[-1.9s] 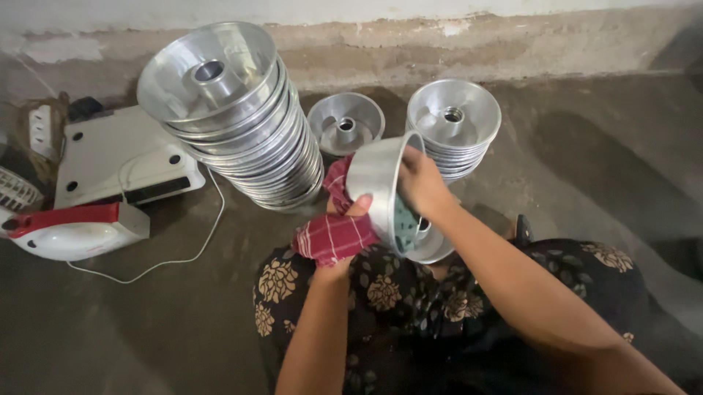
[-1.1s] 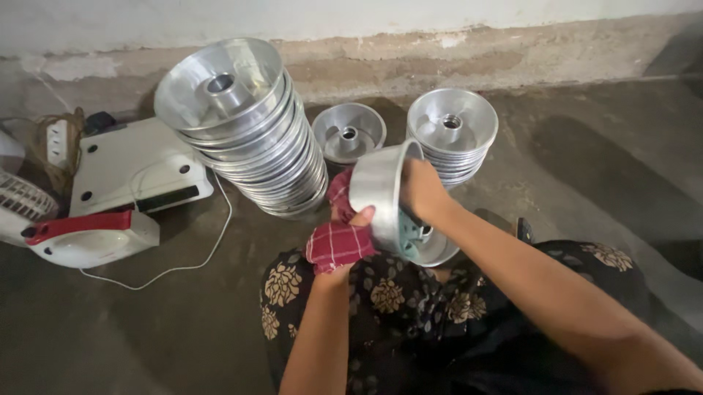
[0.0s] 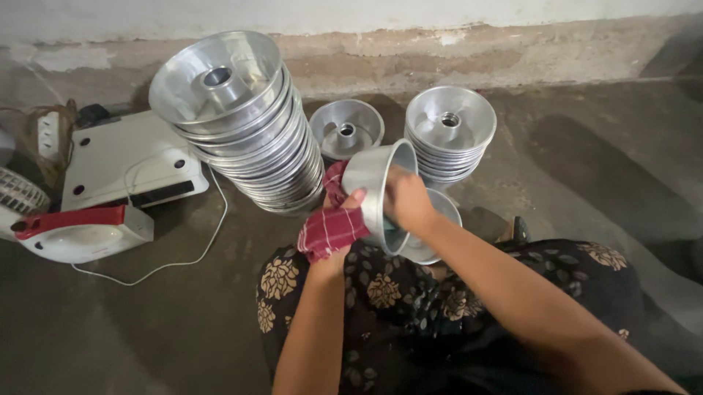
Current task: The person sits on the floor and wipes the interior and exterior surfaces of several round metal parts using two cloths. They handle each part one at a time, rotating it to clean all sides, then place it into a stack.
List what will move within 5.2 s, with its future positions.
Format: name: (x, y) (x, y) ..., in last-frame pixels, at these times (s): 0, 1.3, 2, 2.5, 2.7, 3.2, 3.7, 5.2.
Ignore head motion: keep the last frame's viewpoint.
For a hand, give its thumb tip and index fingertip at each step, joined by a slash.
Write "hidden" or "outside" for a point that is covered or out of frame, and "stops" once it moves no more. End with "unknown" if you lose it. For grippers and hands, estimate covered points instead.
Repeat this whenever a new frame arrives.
red checkered cloth: (333, 225) (301, 220) (329, 212) (342, 227) (328, 221) (342, 221) (331, 219) (329, 203)
green cloth: (391, 223) (504, 203) (358, 231) (392, 203) (363, 246) (382, 217) (438, 174) (381, 150)
aluminum ring cake pan: (380, 196) (361, 164) (402, 186) (411, 181) (396, 188) (412, 176) (375, 173) (345, 127)
left hand: (363, 194)/(353, 163) (334, 162)/(325, 138) (374, 184)/(363, 148) (376, 192)/(365, 156) (358, 183)/(351, 153) (376, 187)/(367, 150) (333, 176)/(334, 162) (340, 179)/(329, 167)
right hand: (377, 191)/(371, 175) (488, 178)/(455, 151) (375, 262)/(367, 201) (395, 206)/(398, 163) (375, 267)/(368, 215) (389, 226)/(396, 174) (435, 195)/(406, 176) (384, 133)/(397, 109)

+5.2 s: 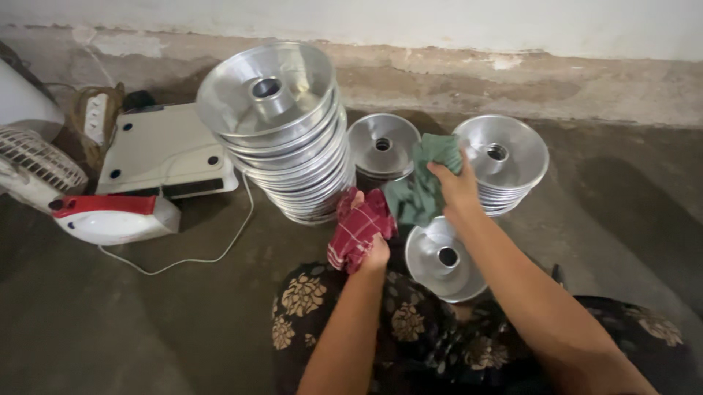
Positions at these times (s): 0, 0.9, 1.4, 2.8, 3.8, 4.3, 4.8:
red checkered cloth: (359, 227) (429, 163) (444, 158) (455, 130) (434, 155) (420, 160) (383, 229)
green cloth: (423, 181) (565, 206) (566, 209) (568, 204) (589, 195) (578, 203) (512, 228)
aluminum ring cake pan: (499, 153) (499, 153) (509, 150) (509, 150) (522, 134) (515, 129) (462, 180)
left hand: (374, 205)/(364, 190) (450, 161)/(438, 151) (467, 150)/(454, 136) (480, 142)/(467, 127) (448, 167)/(434, 149) (447, 144)/(429, 115) (415, 210)/(402, 184)
right hand: (429, 164)/(446, 140) (548, 175)/(556, 168) (547, 172)/(553, 169) (552, 168)/(555, 167) (590, 152)/(586, 153) (577, 159)/(577, 161) (508, 210)/(525, 199)

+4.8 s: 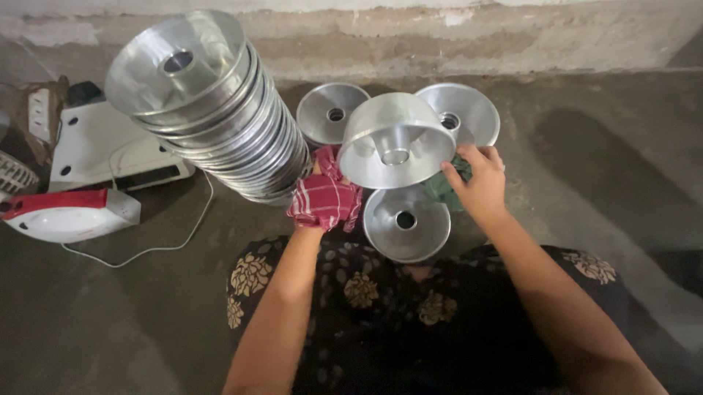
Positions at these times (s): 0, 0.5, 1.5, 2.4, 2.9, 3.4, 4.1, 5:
red checkered cloth: (324, 197) (321, 204) (321, 206) (286, 199) (307, 211) (303, 210) stops
green cloth: (447, 184) (451, 181) (452, 187) (429, 179) (397, 172) (368, 166) hidden (371, 235)
aluminum ring cake pan: (397, 140) (393, 162) (393, 165) (341, 159) (349, 190) (343, 184) stops
left hand: (354, 176)/(340, 151) (357, 187)/(347, 169) (357, 195)/(342, 175) (295, 160)/(295, 150) (341, 189)/(335, 157) (331, 178)/(324, 147) (342, 189)/(328, 153) (327, 181)/(324, 149)
right hand: (443, 167)/(457, 154) (438, 183)/(447, 174) (438, 186)/(447, 176) (443, 134)/(453, 136) (375, 215)/(357, 199) (350, 208)/(339, 190) (355, 181)/(351, 165) (353, 202)/(354, 176)

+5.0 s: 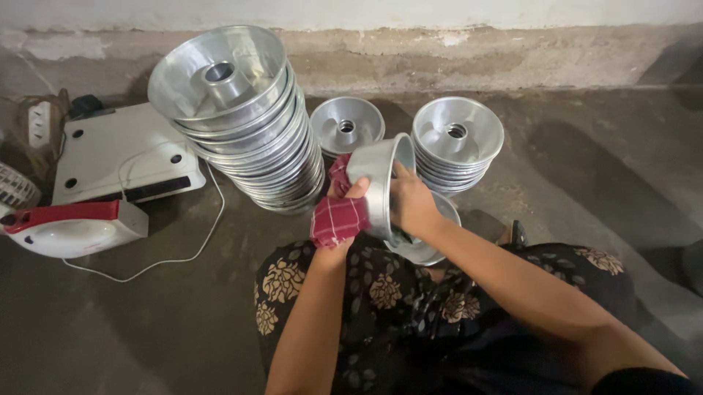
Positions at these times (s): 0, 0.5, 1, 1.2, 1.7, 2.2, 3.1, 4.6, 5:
green cloth: (400, 235) (404, 149) (408, 224) (410, 206) (416, 159) (399, 176) (409, 226) (415, 217) (452, 192)
aluminum ring cake pan: (382, 189) (394, 175) (385, 187) (381, 182) (389, 184) (385, 187) (392, 183) (394, 189) (390, 162)
left hand: (368, 181)/(359, 152) (376, 187)/(360, 151) (377, 185)/(365, 152) (364, 180)/(356, 149) (364, 180)/(360, 152) (364, 185)/(357, 151) (371, 182)/(364, 150) (368, 179)/(365, 152) (351, 166)/(348, 145)
right hand: (381, 204)/(381, 179) (392, 191)/(385, 170) (381, 175)/(376, 160) (379, 192)/(377, 173) (400, 203)/(391, 189) (390, 203)/(381, 182) (387, 177)/(393, 161) (402, 163)/(391, 169) (450, 149)/(423, 158)

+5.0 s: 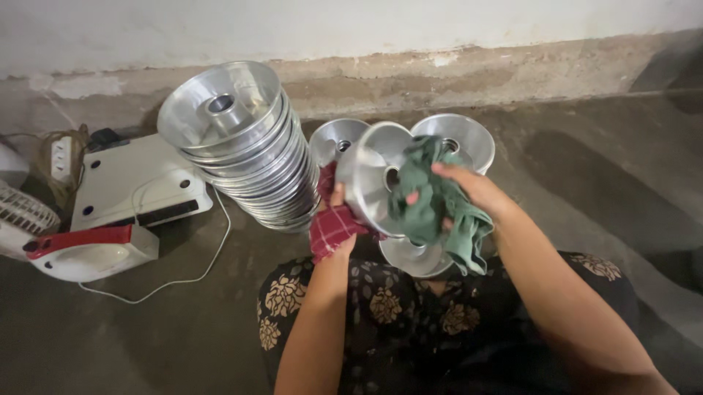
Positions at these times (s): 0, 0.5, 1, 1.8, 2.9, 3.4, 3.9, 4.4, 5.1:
red checkered cloth: (334, 224) (330, 237) (346, 229) (360, 212) (356, 185) (345, 209) (356, 216) (357, 229) (370, 225)
green cloth: (437, 203) (370, 231) (403, 208) (438, 203) (412, 214) (416, 221) (454, 133) (408, 152) (420, 166)
aluminum ring cake pan: (380, 178) (394, 194) (410, 189) (437, 156) (391, 199) (386, 195) (393, 200) (364, 181) (395, 197)
left hand: (343, 183)/(340, 164) (358, 200)/(357, 176) (371, 197)/(365, 174) (353, 220)/(347, 208) (366, 198)/(367, 183) (351, 187)/(342, 177) (366, 198)/(366, 193) (408, 206)/(398, 203) (407, 208)/(404, 202)
right hand: (431, 163)/(409, 172) (367, 259)/(360, 214) (392, 200)/(384, 200) (424, 197)/(436, 188) (404, 186)/(394, 188) (407, 240)/(426, 223) (435, 151)/(452, 140) (413, 166)/(406, 168) (416, 150)/(412, 157)

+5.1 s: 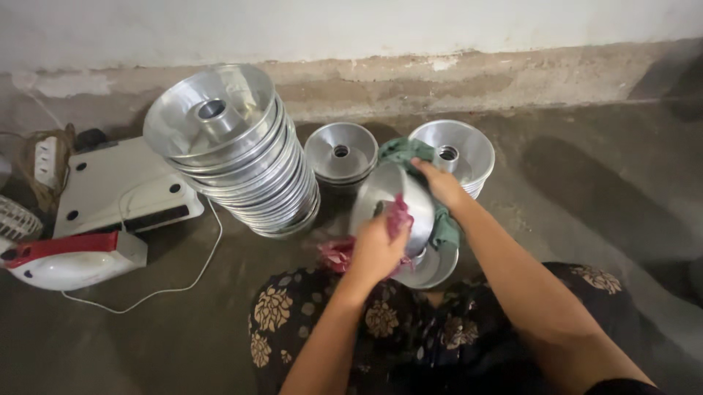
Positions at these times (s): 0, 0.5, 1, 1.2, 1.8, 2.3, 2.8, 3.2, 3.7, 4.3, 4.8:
red checkered cloth: (368, 239) (367, 226) (374, 228) (361, 235) (373, 236) (358, 222) (338, 223) (333, 217) (332, 220) (359, 212) (384, 156)
green cloth: (420, 176) (435, 206) (419, 197) (412, 218) (426, 225) (428, 255) (432, 197) (415, 200) (368, 183) (479, 179) (510, 172)
aluminum ring cake pan: (393, 208) (380, 184) (386, 194) (375, 197) (391, 195) (379, 186) (368, 180) (378, 133) (339, 136) (343, 146) (343, 146)
left hand: (407, 223)/(404, 216) (333, 196)/(335, 187) (369, 207)/(375, 202) (348, 206)/(352, 199) (368, 210)/(372, 203) (390, 225)/(382, 213) (392, 242)/(395, 222) (312, 200)/(316, 196) (309, 198)/(314, 194) (341, 184)/(342, 180) (395, 132)/(393, 142)
right hand: (415, 160)/(411, 166) (442, 194)/(433, 186) (420, 199)/(420, 188) (409, 213)/(410, 204) (420, 223)/(409, 205) (407, 198)/(405, 214) (408, 183)/(432, 167) (417, 153)/(417, 151) (363, 144)/(371, 155) (482, 151)/(483, 149) (493, 152)/(510, 154)

